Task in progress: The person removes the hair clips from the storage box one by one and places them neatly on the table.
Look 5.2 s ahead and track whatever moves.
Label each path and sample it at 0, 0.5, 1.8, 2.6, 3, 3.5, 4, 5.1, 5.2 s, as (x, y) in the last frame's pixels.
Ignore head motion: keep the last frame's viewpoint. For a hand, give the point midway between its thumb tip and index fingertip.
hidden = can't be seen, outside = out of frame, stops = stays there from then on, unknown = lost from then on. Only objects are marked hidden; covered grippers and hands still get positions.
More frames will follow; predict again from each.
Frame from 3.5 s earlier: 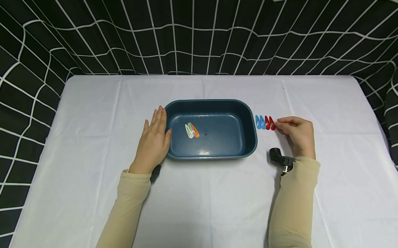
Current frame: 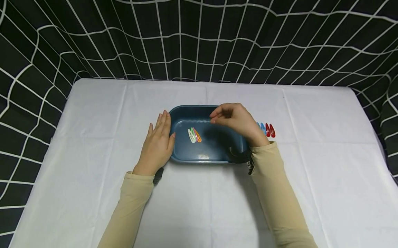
orange hair clip: (198, 136) (198, 136) (198, 136) (199, 137) (199, 136) (199, 133) (205, 131) (223, 123) (227, 122)
right hand: (219, 120) (210, 123) (207, 134) (208, 135) (208, 136) (212, 135) (217, 132) (234, 126) (237, 126)

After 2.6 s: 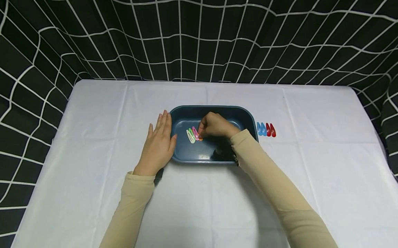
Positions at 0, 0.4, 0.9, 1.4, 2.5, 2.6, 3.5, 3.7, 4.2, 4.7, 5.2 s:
orange hair clip: (200, 137) (200, 137) (200, 133) (205, 132) (224, 123) (227, 122) (242, 123) (242, 123) (246, 123) (249, 124) (264, 120)
right hand: (208, 135) (209, 136) (213, 135) (218, 132) (235, 126) (237, 126) (249, 127) (250, 127) (252, 128) (256, 126) (269, 124)

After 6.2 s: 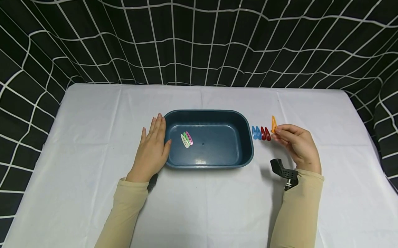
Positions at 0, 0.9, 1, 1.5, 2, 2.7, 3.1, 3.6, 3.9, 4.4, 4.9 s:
orange hair clip: (274, 124) (277, 131) (276, 132) (273, 134) stops

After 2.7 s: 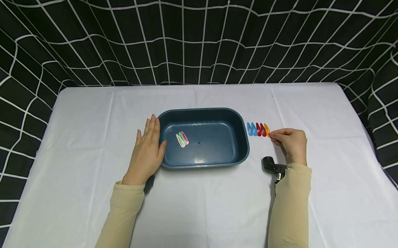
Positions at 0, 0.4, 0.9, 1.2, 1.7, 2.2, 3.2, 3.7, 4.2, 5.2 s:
right hand: (272, 133) (272, 133) (272, 130) (271, 130) (271, 130) (271, 130) (274, 127) (275, 123) (275, 118) (257, 120)

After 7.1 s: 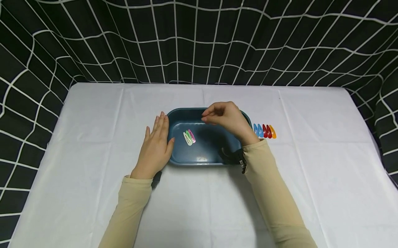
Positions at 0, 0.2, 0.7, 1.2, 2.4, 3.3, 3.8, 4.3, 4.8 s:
pink hair clip: (192, 136) (192, 136) (192, 136) (192, 135) (191, 136) (200, 135) (203, 134) (210, 130) (216, 129)
right hand: (211, 119) (207, 121) (203, 133) (203, 135) (202, 138) (209, 135) (213, 133) (220, 129) (225, 130)

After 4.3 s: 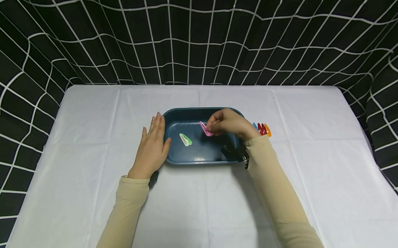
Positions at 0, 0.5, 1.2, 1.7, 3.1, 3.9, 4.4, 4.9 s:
pink hair clip: (206, 129) (212, 128) (217, 131) (226, 131) (251, 122) (267, 122) (273, 124) (274, 129)
right hand: (215, 128) (221, 129) (225, 129) (231, 129) (256, 124) (270, 124) (276, 126) (276, 131)

